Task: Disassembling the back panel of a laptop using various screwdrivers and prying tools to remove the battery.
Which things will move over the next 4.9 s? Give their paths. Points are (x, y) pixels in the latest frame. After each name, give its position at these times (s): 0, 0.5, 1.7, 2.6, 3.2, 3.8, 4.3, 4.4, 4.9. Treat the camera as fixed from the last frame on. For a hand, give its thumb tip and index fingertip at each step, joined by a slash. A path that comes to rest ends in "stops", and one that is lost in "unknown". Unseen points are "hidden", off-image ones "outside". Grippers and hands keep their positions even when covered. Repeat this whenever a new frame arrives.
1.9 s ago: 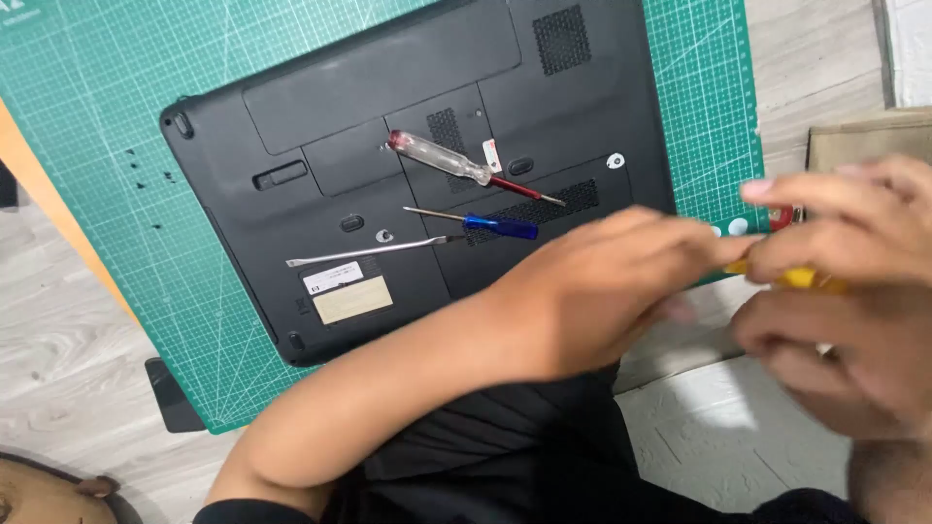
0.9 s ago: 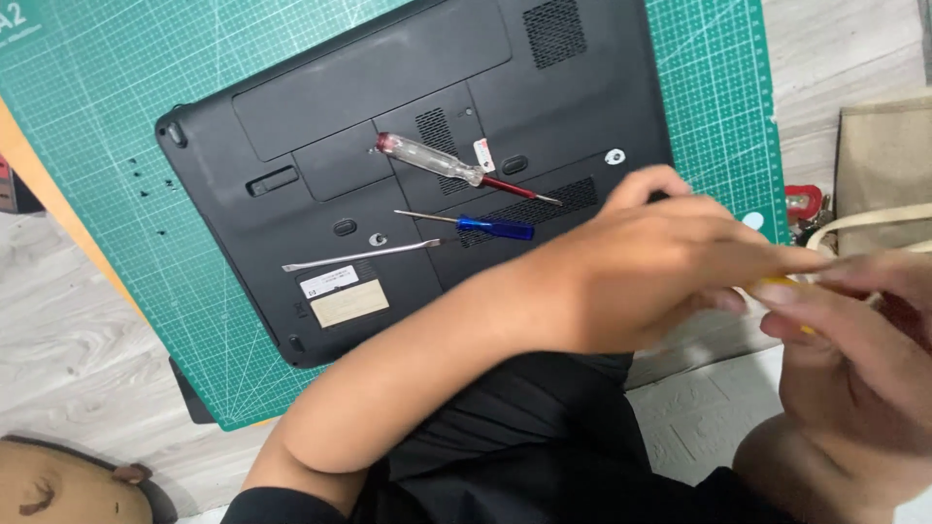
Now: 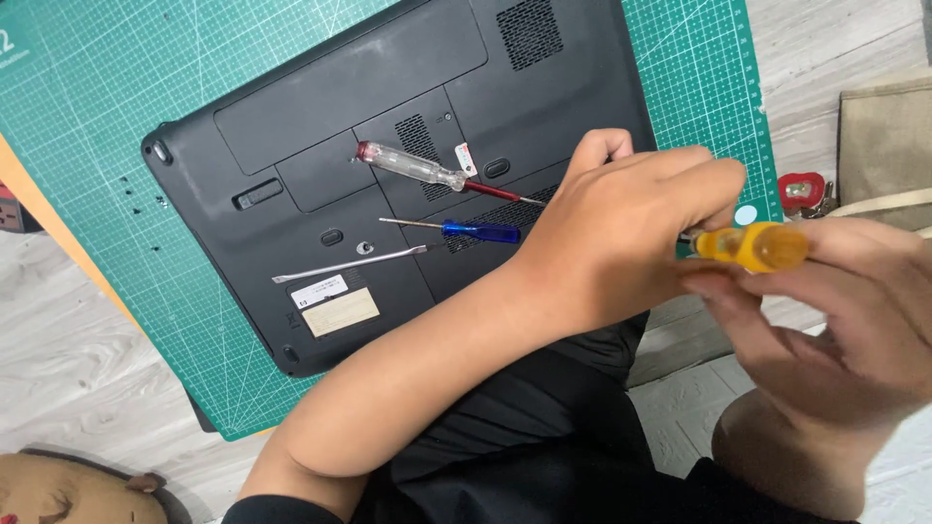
yellow-handled screwdriver: (743, 246) (761, 293) (106, 355) (163, 351) (163, 346) stops
small blue screwdriver: (457, 229) (457, 229) (469, 240) (796, 269) (771, 261) (731, 265) (761, 250) (775, 252) (839, 252)
left hand: (709, 251)/(688, 238) (686, 260)/(746, 272) (113, 394)/(163, 361) (166, 374)/(198, 364) (167, 370)/(200, 360) stops
right hand: (688, 266)/(749, 273) (771, 288)/(760, 236) (525, 277)/(530, 258) (871, 289)/(873, 259) (818, 280)/(829, 251) (780, 290)/(752, 268) (712, 266)/(729, 280) (721, 247)/(736, 281) (787, 253)/(919, 215)

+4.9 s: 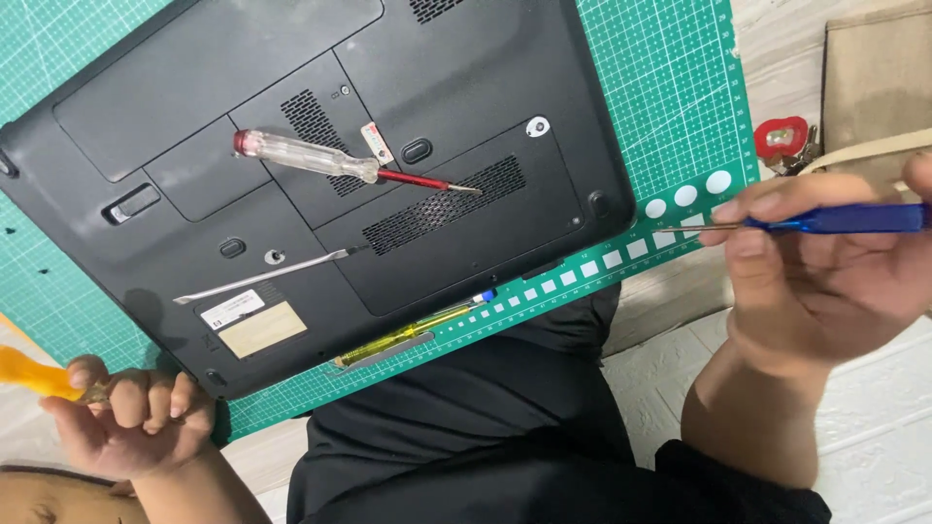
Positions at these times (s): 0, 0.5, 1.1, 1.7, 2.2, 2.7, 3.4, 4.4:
yellow-handled screwdriver: (47, 378) (47, 382) (47, 380) (81, 376) (90, 375) (61, 411) (176, 330) outside
small blue screwdriver: (801, 221) (741, 221) (746, 235) (495, 287) (264, 291) (272, 294) (292, 313) (304, 307)
small black screw: hidden hidden hidden (357, 312) (172, 335) (170, 337) hidden hidden
left hand: (53, 401)/(85, 386) (54, 403)/(88, 391) (52, 403)/(88, 387) (93, 394)/(130, 403) (102, 410)/(140, 391) (155, 403)/(121, 422) (206, 335)/(162, 350) outside
right hand: (743, 223)/(896, 172) (678, 225)/(817, 183) (690, 230)/(818, 208) (462, 289)/(559, 285) (242, 304)/(280, 271) (248, 311)/(304, 277) (277, 341)/(316, 294) (292, 308)/(333, 277)

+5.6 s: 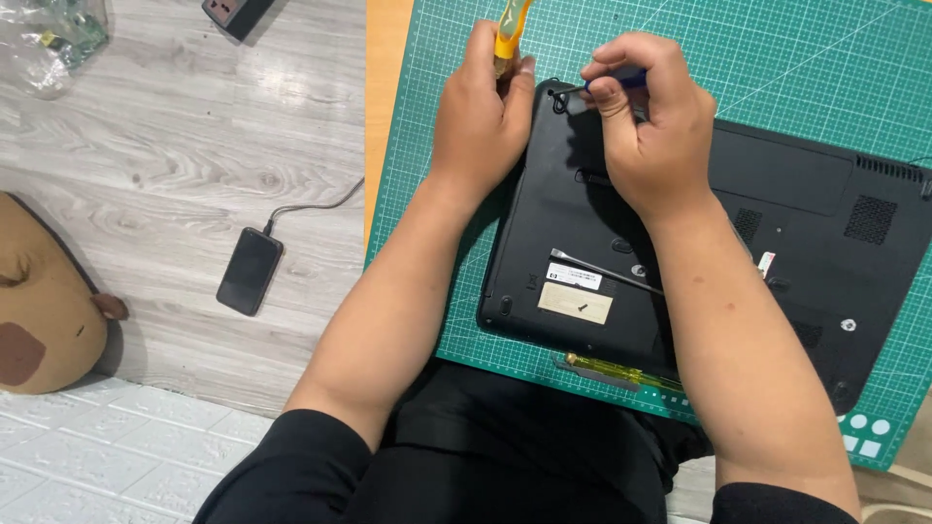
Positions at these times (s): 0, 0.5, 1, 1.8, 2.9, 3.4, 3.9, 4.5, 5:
yellow-handled screwdriver: (508, 36) (509, 35) (507, 35) (503, 39) (505, 40) (539, 51) (579, 73) (581, 85) (573, 104)
small blue screwdriver: (607, 83) (611, 74) (583, 57) (601, 38) (603, 39) (588, 87) (607, 81) (649, 64) (864, 31)
small black screw: hidden hidden hidden (558, 88) (558, 88) (571, 182) (582, 172) hidden hidden
left hand: (528, 63)/(511, 66) (529, 63)/(514, 65) (530, 65)/(509, 67) (528, 62)/(509, 65) (531, 63)/(512, 64) (555, 96)/(539, 78) (584, 175)/(548, 107) (576, 178)/(549, 124) (550, 219)/(546, 146)
right hand: (597, 71)/(603, 59) (603, 69)/(624, 25) (565, 66)/(570, 5) (583, 30)/(602, 24) (585, 33)/(602, 27) (563, 88)/(574, 45) (594, 78)/(605, 64) (648, 9)/(667, 42) outside

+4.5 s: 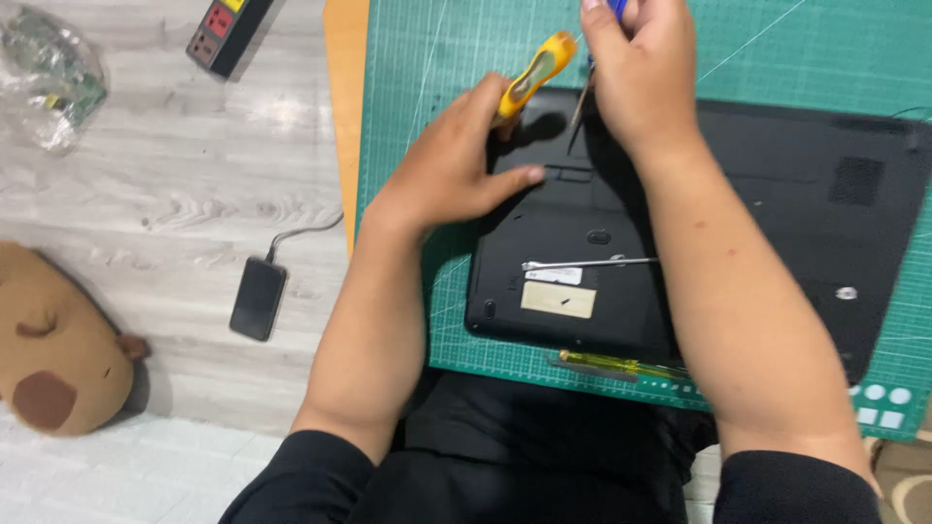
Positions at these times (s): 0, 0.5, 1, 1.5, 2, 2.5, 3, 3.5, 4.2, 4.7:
yellow-handled screwdriver: (530, 83) (527, 102) (517, 84) (519, 85) (537, 86) (544, 77) (547, 80) (549, 78) (549, 81) (588, 166)
small blue screwdriver: (600, 51) outside (552, 225) (599, 285) outside outside outside outside outside (661, 195)
left hand: (540, 174)/(504, 125) (521, 217)/(506, 146) (504, 147)/(504, 119) (504, 147)/(507, 118) (539, 133)/(538, 109) (548, 126)/(560, 89) (548, 129)/(558, 94) (548, 128)/(558, 95) (547, 127)/(554, 91) (576, 226)/(603, 182)
right hand: outside/(613, 27) outside (536, 233)/(533, 216) (600, 292)/(589, 279) outside outside outside outside outside (675, 198)/(670, 180)

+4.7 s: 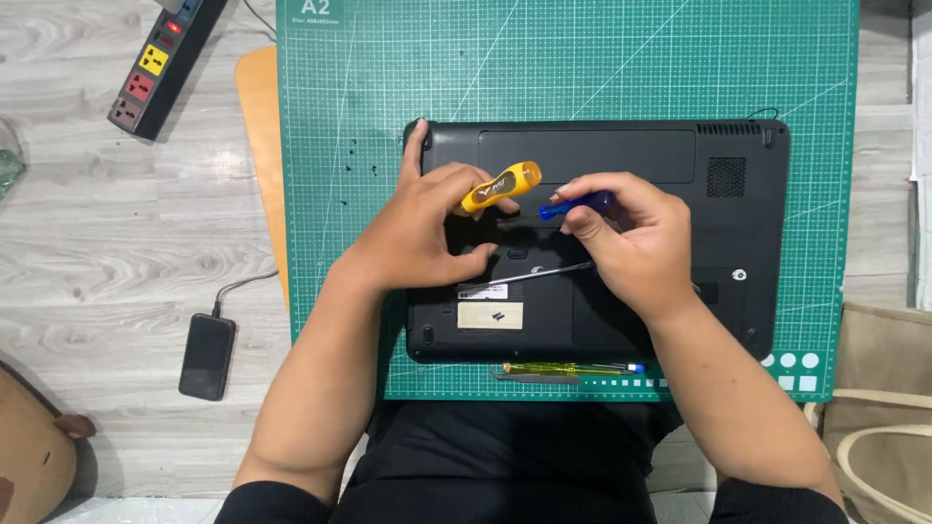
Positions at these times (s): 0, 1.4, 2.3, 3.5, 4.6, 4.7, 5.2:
yellow-handled screwdriver: (494, 191) (491, 176) (493, 173) (495, 171) (551, 264) (591, 396) (647, 414)
small blue screwdriver: (556, 210) (563, 366) (520, 354) (623, 350) (611, 297) stops
left hand: (493, 246)/(508, 204) (485, 223)/(474, 206) (483, 225)/(472, 201) (483, 225)/(478, 200) (510, 284)/(513, 259) (561, 404)/(546, 375) (437, 368)/(427, 360)
right hand: (566, 211)/(564, 195) (557, 384)/(561, 364) (544, 374)/(512, 376) (623, 356)/(647, 348) (642, 357)/(676, 324) (648, 439)/(618, 381) (680, 437)/(750, 459)

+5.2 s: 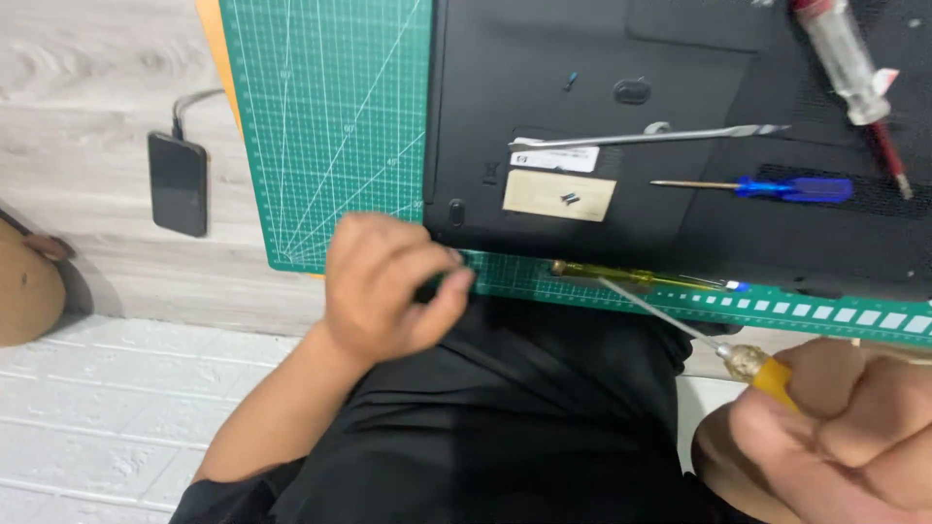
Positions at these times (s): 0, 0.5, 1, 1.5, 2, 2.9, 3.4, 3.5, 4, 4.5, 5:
yellow-handled screwdriver: (746, 364) (663, 355) (565, 345) (598, 314) (611, 335) (578, 441) (630, 427) (632, 376) (587, 431) (596, 430) (606, 430)
left hand: (463, 271)/(450, 259) (434, 245)/(420, 238) (428, 256)/(421, 244) (432, 253)/(422, 239) (582, 329)/(601, 312) (556, 343)/(581, 384) (636, 385)/(611, 366) (623, 368)/(615, 358) (603, 370)/(538, 379) (598, 388)/(650, 365) (593, 409)/(633, 366)
right hand: (808, 419)/(886, 450) (708, 508)/outside outside/(616, 511) (642, 333)/(618, 309) (565, 343)/(560, 312) (572, 415)/(514, 372) (587, 482)/(608, 395) (628, 397)/(614, 394) outside/(535, 483) (656, 513)/(591, 511) outside

